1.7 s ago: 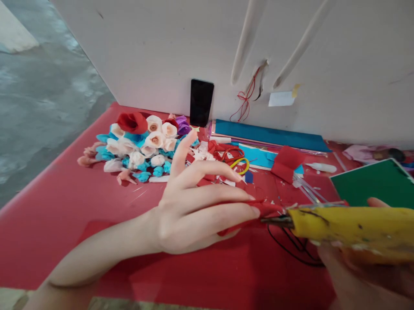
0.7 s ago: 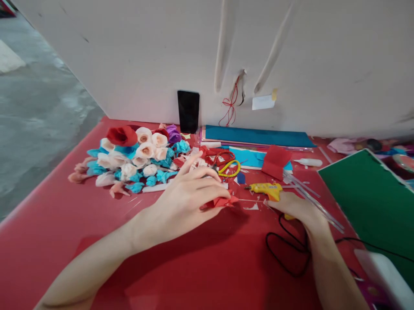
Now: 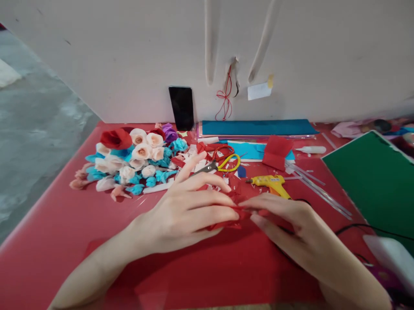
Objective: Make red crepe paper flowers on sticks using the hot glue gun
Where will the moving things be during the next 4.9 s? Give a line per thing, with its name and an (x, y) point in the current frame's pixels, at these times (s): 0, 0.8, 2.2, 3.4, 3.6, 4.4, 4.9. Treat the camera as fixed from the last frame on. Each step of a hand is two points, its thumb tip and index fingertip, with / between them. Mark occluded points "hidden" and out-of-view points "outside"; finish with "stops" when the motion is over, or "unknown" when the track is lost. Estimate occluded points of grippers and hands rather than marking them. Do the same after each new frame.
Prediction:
red crepe paper flower on a stick: (226, 215) (226, 217) (221, 193) (226, 190) (227, 193) (216, 230) (212, 261)
left hand: (227, 215)/(234, 218) (233, 217)/(238, 218) (229, 206)/(229, 156) (232, 209)/(237, 217) (234, 213)/(239, 217) (242, 248)/(245, 214) (239, 229)/(241, 220)
right hand: (253, 217)/(240, 206) (251, 216)/(240, 215) (239, 212)/(237, 221) (239, 213)/(234, 217) (240, 216)/(238, 229) (239, 236)/(244, 265) (239, 259)/(237, 263)

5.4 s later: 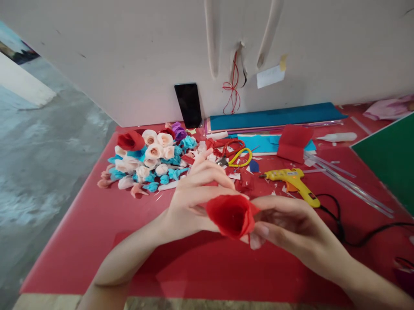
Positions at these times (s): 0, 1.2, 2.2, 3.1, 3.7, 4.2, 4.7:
red crepe paper flower on a stick: (232, 215) (229, 201) (236, 200) stops
left hand: (251, 232)/(241, 203) (254, 221)/(252, 203) (254, 211)/(256, 200) (245, 207)/(257, 202) (252, 214)/(254, 201) (254, 218)/(254, 201) (254, 212)/(254, 201)
right hand: (256, 228)/(244, 215) (265, 212)/(251, 208) (269, 209)/(259, 206) (271, 209)/(262, 206) (268, 211)/(260, 211) stops

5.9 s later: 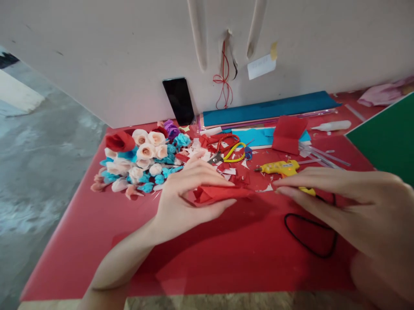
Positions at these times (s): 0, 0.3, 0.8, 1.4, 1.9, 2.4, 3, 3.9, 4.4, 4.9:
red crepe paper flower on a stick: (217, 194) (217, 191) (219, 195) (216, 190) (217, 191) (217, 190) (216, 184) (218, 192) (191, 172) (179, 168)
left hand: (232, 200)/(235, 191) (232, 198)/(236, 188) (237, 203)/(240, 195) (234, 201)/(233, 193) (233, 199)/(233, 193) (234, 200)/(234, 194) (232, 191)/(229, 189) (233, 199)/(237, 193) (206, 179)/(208, 173) (194, 170)/(193, 161)
right hand: (288, 187)/(283, 191) (291, 179)/(284, 173) (266, 199)/(257, 206) (297, 180)/(297, 191) (271, 193)/(272, 201) (264, 195)/(257, 196) (267, 185)/(264, 186) (255, 196)/(255, 201) (282, 191)/(281, 197) (296, 158)/(293, 158)

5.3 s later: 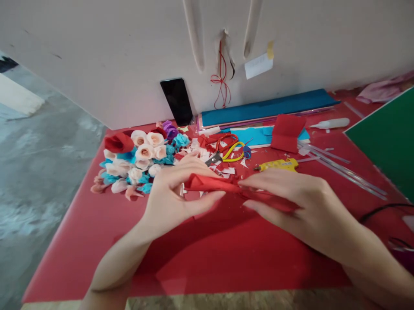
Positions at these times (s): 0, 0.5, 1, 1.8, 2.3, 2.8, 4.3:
red crepe paper flower on a stick: (210, 183) (213, 181) (211, 177) (215, 172) (187, 158) (201, 164) (201, 161)
left hand: (222, 193)/(224, 184) (230, 196)/(230, 187) (227, 195)/(225, 188) (231, 196)/(226, 184) (203, 176)/(197, 163) (214, 183)/(210, 167) (213, 181)/(209, 167)
right hand: (251, 197)/(244, 187) (245, 198)/(240, 201) (240, 200)/(234, 199) (238, 201)/(239, 214) (246, 182)/(246, 202) (245, 190)/(241, 194) (248, 191)/(245, 198)

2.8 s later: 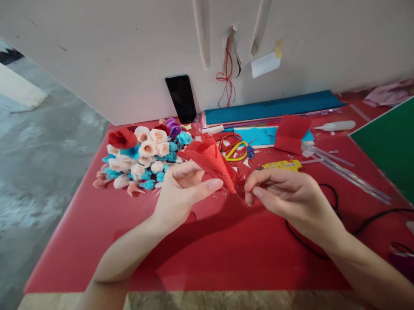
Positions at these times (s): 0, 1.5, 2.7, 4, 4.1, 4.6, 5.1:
red crepe paper flower on a stick: (210, 161) (209, 158) (212, 159) (215, 170) (216, 171) (225, 190) (227, 184)
left hand: (222, 181)/(219, 165) (221, 179)/(218, 165) (223, 178)/(220, 172) (234, 187)/(232, 183) (235, 189)/(231, 181) (245, 201)/(241, 191) (247, 199)/(246, 194)
right hand: (252, 189)/(248, 193) (255, 191)/(253, 197) (281, 143)/(284, 165) (275, 153)/(265, 154) (275, 158)/(270, 136) (246, 203)/(245, 190) (249, 201)/(251, 201)

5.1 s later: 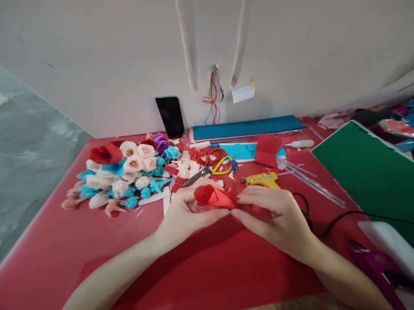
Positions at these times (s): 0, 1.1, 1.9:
yellow hot glue gun: (265, 180) (266, 183) (276, 166)
red crepe paper flower on a stick: (213, 197) (191, 186) (186, 182)
left hand: (231, 210)/(230, 206) (204, 203)/(204, 201) (200, 202)/(201, 195)
right hand: (233, 212)/(234, 212) (268, 187)/(269, 183) (271, 190)/(277, 179)

